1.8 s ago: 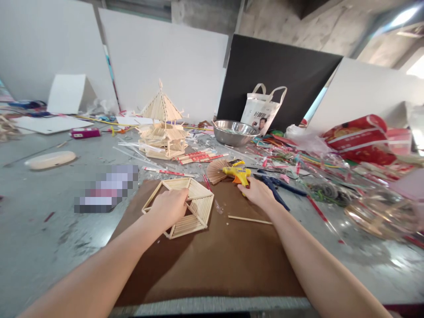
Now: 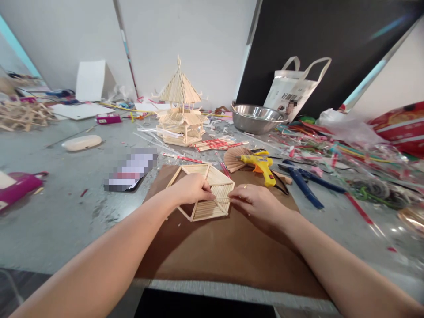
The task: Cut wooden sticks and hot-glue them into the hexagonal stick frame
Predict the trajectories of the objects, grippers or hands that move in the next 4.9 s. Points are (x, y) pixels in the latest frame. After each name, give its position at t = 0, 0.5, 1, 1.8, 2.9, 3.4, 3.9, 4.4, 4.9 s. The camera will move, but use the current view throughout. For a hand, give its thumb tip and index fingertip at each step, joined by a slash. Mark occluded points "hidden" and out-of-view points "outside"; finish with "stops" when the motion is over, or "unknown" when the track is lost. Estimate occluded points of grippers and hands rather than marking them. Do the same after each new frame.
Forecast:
long wooden stick: (227, 199) (224, 198) (226, 203) (224, 202) (224, 202) (224, 202) (226, 198) (239, 178) (228, 161)
left hand: (215, 198)/(210, 200) (209, 184)/(204, 189) (212, 188)/(209, 192) (212, 203)/(212, 205) (214, 202)/(213, 205) (213, 202)/(214, 204) (217, 199)/(215, 200) (214, 184)/(211, 189) (214, 173)/(209, 179)
right hand: (233, 200)/(229, 199) (232, 199)/(226, 199) (233, 203)/(229, 205) (231, 204)/(226, 204) (231, 204)/(225, 204) (231, 204)/(226, 204) (234, 200)/(228, 197) (262, 173)/(257, 168) (296, 183)/(301, 183)

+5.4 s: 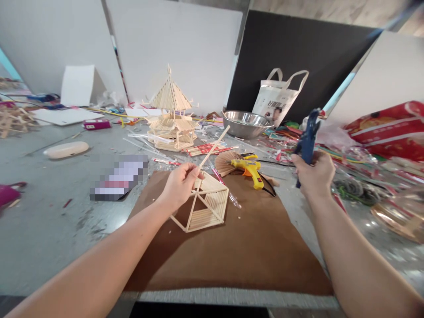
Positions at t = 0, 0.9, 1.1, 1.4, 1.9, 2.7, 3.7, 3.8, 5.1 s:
long wooden stick: (213, 148) (226, 156) (221, 155) (218, 147) (221, 146) (228, 160) stops
blue cutting pliers: (280, 177) (249, 167) (252, 166) (244, 168) (229, 180) (223, 185) stops
left hand: (200, 169)/(200, 176) (212, 179)/(209, 186) (207, 176)/(205, 184) (201, 171)/(200, 180) (204, 172)/(202, 180) (206, 181)/(202, 188) (212, 177)/(204, 191) (212, 177)/(204, 190) (208, 179)/(207, 187)

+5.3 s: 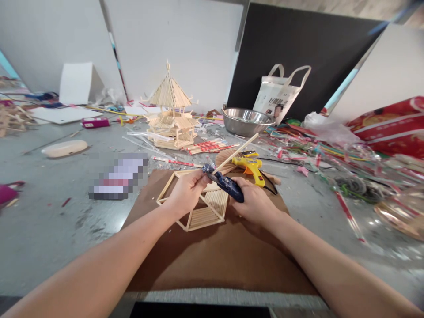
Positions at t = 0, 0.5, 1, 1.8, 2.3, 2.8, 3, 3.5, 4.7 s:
long wooden stick: (233, 155) (237, 159) (235, 160) (235, 160) (235, 160) (234, 165) (234, 160) (234, 157) (238, 164)

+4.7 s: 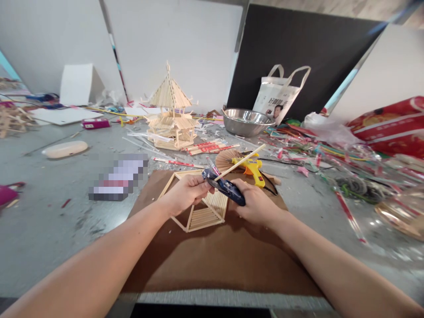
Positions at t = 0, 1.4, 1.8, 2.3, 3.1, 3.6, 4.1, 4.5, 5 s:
long wooden stick: (238, 164) (227, 164) (219, 135) hidden hidden hidden hidden hidden hidden
short wooden stick piece: hidden hidden hidden (205, 184) (205, 205) (204, 184) (203, 179) stops
blue cutting pliers: (227, 187) (224, 188) (223, 188) (233, 176) (230, 179) (229, 179) (225, 184) stops
left hand: (214, 185)/(212, 193) (213, 183)/(211, 193) (213, 182)/(209, 194) (209, 184)/(210, 184) (204, 206)/(201, 208) (209, 186)/(208, 189) (210, 183)/(210, 184) (215, 183)/(215, 182) (213, 185)/(215, 184)
right hand: (236, 204)/(226, 189) (232, 204)/(232, 203) (231, 203)/(233, 206) (235, 193)/(237, 192) (233, 196)/(236, 195) (234, 194)/(231, 178) (233, 199)/(228, 178) (232, 200)/(227, 181) (232, 200)/(228, 184)

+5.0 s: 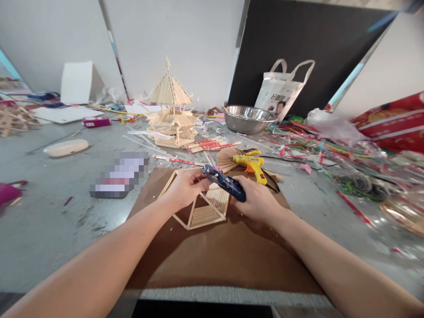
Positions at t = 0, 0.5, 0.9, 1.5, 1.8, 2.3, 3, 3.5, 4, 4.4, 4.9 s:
short wooden stick piece: (205, 177) (206, 177) (206, 177) (206, 177) (207, 179) (209, 201) (205, 200) (205, 200) (205, 200) (205, 200) (203, 192)
blue cutting pliers: (227, 183) (226, 183) (226, 183) (225, 184) (230, 177) (228, 179) (225, 183) (225, 184) (270, 152) (285, 166) (287, 168)
left hand: (214, 182)/(216, 182) (214, 182)/(213, 187) (213, 182)/(211, 188) (212, 181)/(210, 188) (213, 180)/(210, 188) (209, 200)/(204, 199) (206, 205)/(201, 205) (206, 205)/(199, 205) (207, 206)/(199, 207) (205, 205)/(200, 206) (207, 198)/(201, 201)
right hand: (234, 197)/(229, 182) (234, 198)/(229, 182) (234, 198)/(230, 185) (234, 198)/(233, 191) (235, 191)/(237, 187) (235, 191)/(237, 184) (235, 195)/(234, 186) (234, 196)/(234, 187) (261, 162)/(280, 149) (274, 168)/(298, 168) (278, 168)/(297, 170)

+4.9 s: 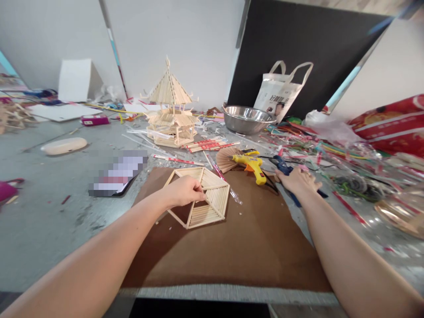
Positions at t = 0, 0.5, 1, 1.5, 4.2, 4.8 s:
short wooden stick piece: (203, 192) (202, 188) (202, 186) (202, 180) (199, 178) (203, 173)
blue cutting pliers: (286, 169) (298, 165) (290, 175) (294, 179) stops
yellow hot glue gun: (252, 164) (252, 164) (252, 164) (251, 164) (246, 185) (248, 178)
left hand: (206, 198)/(200, 201) (207, 193)/(201, 197) (207, 193)/(201, 198) (210, 188)/(203, 193) (203, 172)/(196, 179) (210, 177)/(204, 181)
right hand: (276, 168)/(295, 171) (289, 163)/(307, 167) (280, 175)/(298, 177) (253, 169)/(259, 177) (234, 196)/(230, 190) (236, 190)/(234, 184)

